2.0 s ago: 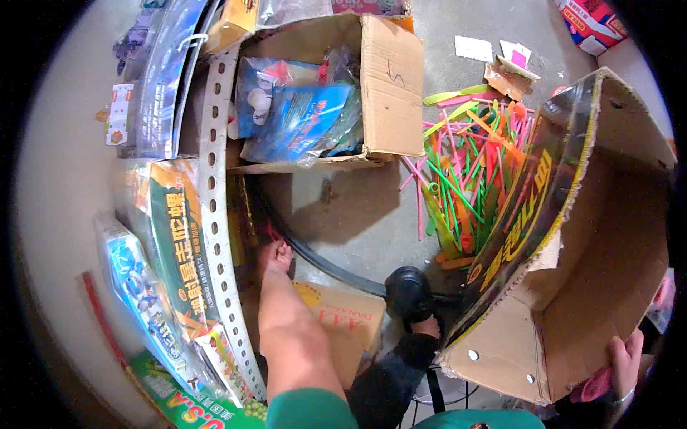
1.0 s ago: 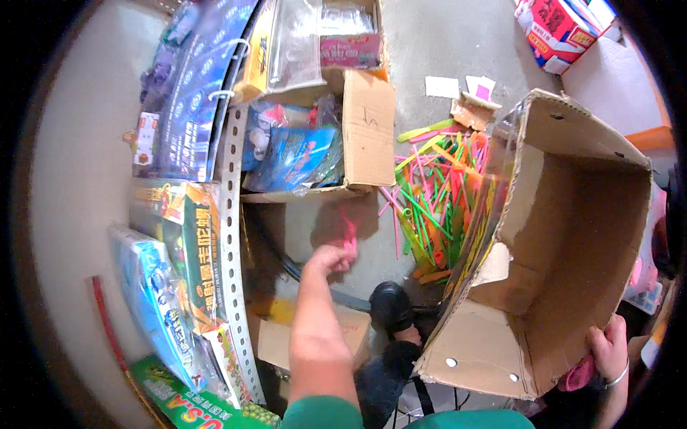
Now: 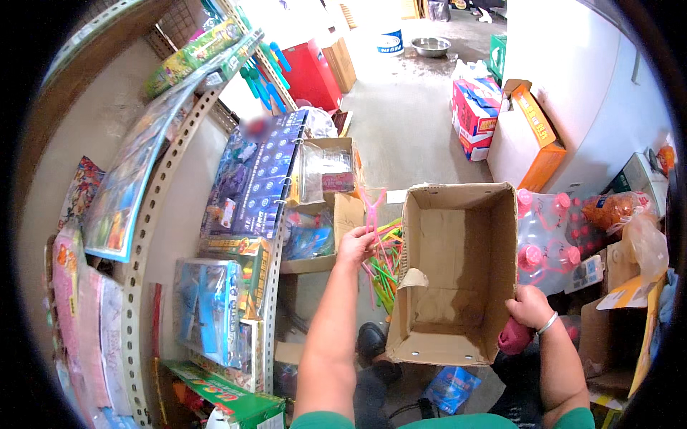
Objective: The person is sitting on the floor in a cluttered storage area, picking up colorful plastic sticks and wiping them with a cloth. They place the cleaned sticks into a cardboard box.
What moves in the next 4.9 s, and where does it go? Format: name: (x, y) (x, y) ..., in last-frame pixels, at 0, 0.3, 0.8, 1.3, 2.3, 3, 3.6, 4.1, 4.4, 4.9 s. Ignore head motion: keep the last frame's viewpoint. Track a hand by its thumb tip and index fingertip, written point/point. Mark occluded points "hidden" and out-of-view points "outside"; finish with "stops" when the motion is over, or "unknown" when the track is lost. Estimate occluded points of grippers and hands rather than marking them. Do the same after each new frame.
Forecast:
large open brown cardboard box: (453, 273) (449, 277) (433, 279) (425, 276) (407, 295) (415, 299) (406, 309) (411, 305) stops
pink Y-shaped plastic toy: (371, 210) (364, 236) (387, 259) (346, 273) outside (232, 416) hidden hidden hidden (210, 417)
maroon cloth: (514, 337) (497, 344) (481, 331) (479, 325) (473, 322) (480, 323) (472, 327) stops
left hand: (375, 234)/(375, 228) (361, 242)/(359, 244) (367, 257)/(366, 259) (339, 297)/(338, 289) outside outside (187, 417)/(191, 415) (182, 407)/(185, 405) (172, 413)/(174, 412) (185, 414)/(187, 411)
right hand: (510, 303)/(516, 302) (500, 310)/(506, 310) (482, 300)/(486, 298) (479, 292)/(484, 291) (461, 297)/(469, 289) (466, 299)/(473, 291) (459, 304)/(465, 297) (466, 303)/(470, 295) stops

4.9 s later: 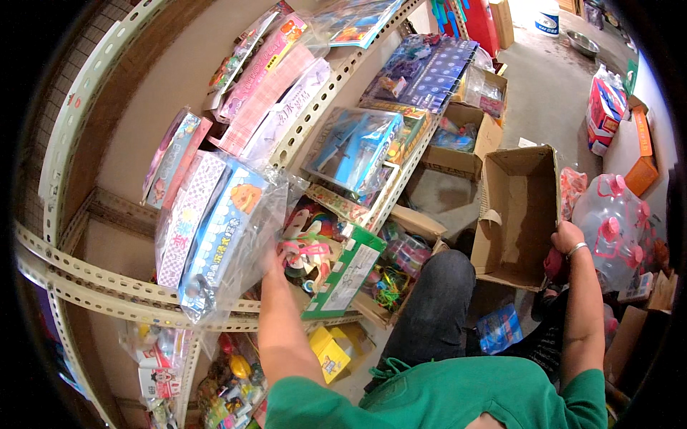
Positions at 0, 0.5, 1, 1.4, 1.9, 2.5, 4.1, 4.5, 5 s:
large open brown cardboard box: (517, 217) (513, 218) (514, 217) (520, 208) (521, 186) (514, 196) (445, 181) (434, 187) (453, 178)
maroon cloth: (554, 263) (551, 263) (551, 263) (555, 259) (554, 252) (561, 241) (561, 229) (555, 231) (545, 250)
left hand: (269, 237)/(271, 237) (255, 243)/(248, 241) (266, 257)/(268, 262) (366, 236)/(364, 227) (464, 213)/(446, 196) (477, 221)/(475, 223) (425, 202)/(423, 201) (413, 204)/(412, 204) (536, 209)/(546, 186)
right hand: (556, 234)/(561, 236) (551, 236)/(557, 236) (555, 236)/(559, 237) (560, 230)/(564, 230) (561, 218)/(565, 216) (561, 205)/(567, 205) (567, 198)/(571, 196) (558, 200)/(562, 201) (547, 220)/(552, 219)

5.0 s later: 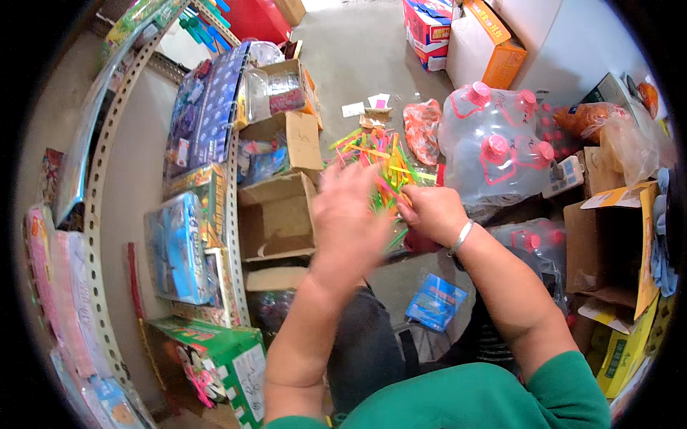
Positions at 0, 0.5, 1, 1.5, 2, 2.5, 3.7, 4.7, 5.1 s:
maroon cloth: (421, 240) (433, 254) (453, 245) (416, 241) (405, 253) (406, 263) (418, 252) (490, 195) (484, 183)
left hand: (373, 224)/(369, 186) (611, 375)/(633, 332) (333, 217)/(302, 199) (319, 238)/(314, 236) (323, 214)/(319, 212) (330, 221)/(327, 218) (310, 220)/(309, 222) (308, 224)/(295, 218) (334, 211)/(331, 210)
right hand: (403, 206)/(409, 197) (401, 209)/(414, 204) (429, 219)/(433, 205) (409, 229)/(415, 214) (401, 232)/(399, 214) (397, 233)/(395, 218) (401, 238)/(403, 222) (431, 253)/(437, 235) (455, 241)/(452, 208)

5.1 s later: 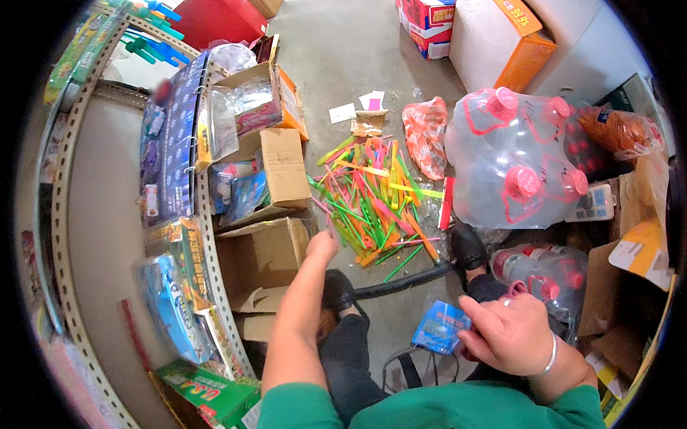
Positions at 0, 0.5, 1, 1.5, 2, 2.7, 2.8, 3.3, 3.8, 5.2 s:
maroon cloth: (515, 292) (516, 320) (519, 318) (561, 196) (518, 155) (423, 180) stops
bunch of green, orange and pink plastic sticks: hidden (347, 217) (346, 213) (339, 211) (351, 215) (415, 270) (410, 279) (331, 216) (324, 213) (282, 252)
left hand: (333, 240)/(330, 236) (362, 218)/(352, 224) (353, 224)/(352, 217) (348, 213)/(350, 214) (345, 200)/(359, 206) (448, 299)/(450, 296) (449, 312)/(452, 301) (293, 213)/(311, 209) (305, 212)/(316, 216) (334, 209)/(321, 214)
right hand: (467, 336)/(469, 304) (468, 326)/(466, 289) (458, 340)/(455, 305) (547, 171)/(552, 163) (513, 163)/(520, 139) (435, 222)/(429, 183) (426, 237)/(404, 221) (392, 214)/(351, 231) (363, 238)/(348, 225) (484, 273)/(469, 259)

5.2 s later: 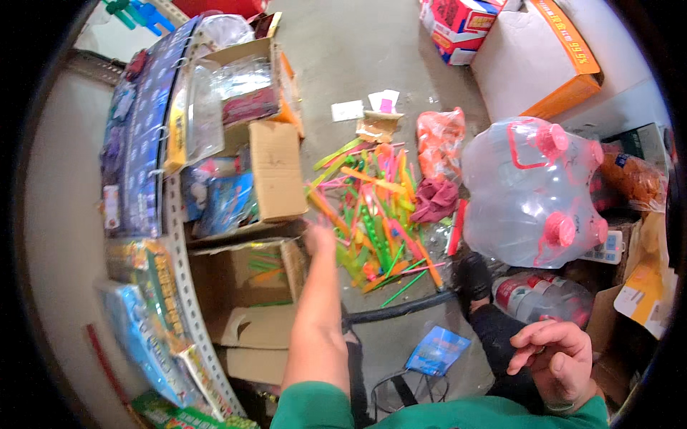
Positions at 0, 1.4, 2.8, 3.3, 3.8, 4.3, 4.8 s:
maroon cloth: (434, 199) (460, 222) (505, 282) (548, 296) (470, 367) (418, 383) (461, 375)
bunch of pink plastic sticks: (318, 218) (331, 210) (467, 293) (406, 229) (487, 276) (411, 331) (238, 286)
left hand: (327, 221)/(310, 226) (328, 233)/(326, 233) (490, 329)/(473, 326) (440, 347)/(451, 337) (436, 373)/(442, 341) (413, 350)/(445, 320) (181, 267)/(191, 271)
right hand: (555, 358)/(535, 335) (482, 239)/(474, 224) (511, 296)/(525, 259) (579, 266)/(555, 240) (492, 366)/(491, 312) (419, 388)/(406, 363) (477, 373)/(456, 344)

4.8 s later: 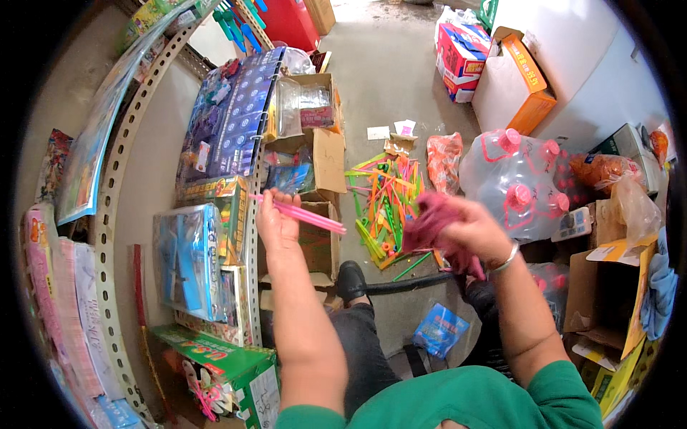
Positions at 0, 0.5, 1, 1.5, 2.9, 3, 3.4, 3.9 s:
maroon cloth: (438, 231) (474, 192) (466, 207) (498, 193) (488, 218) stops
bunch of pink plastic sticks: (301, 213) (305, 242) stops
small bunch of pink and green plastic sticks: hidden hidden hidden hidden (360, 213) (357, 213) (375, 198) (370, 189)
left hand: (266, 192)/(273, 195) (305, 224)/(295, 219) (451, 238)/(456, 220) (386, 168)/(384, 173) (374, 212)/(373, 212) (373, 210)/(370, 210) (381, 202)/(375, 207) (379, 194)/(375, 197)
right hand: (447, 229)/(433, 214) (499, 178)/(473, 180) (491, 200)/(495, 161) (514, 191)/(505, 174) (505, 210)/(504, 198) (506, 209)/(503, 198) (504, 209)/(502, 202) (501, 209)/(499, 204)

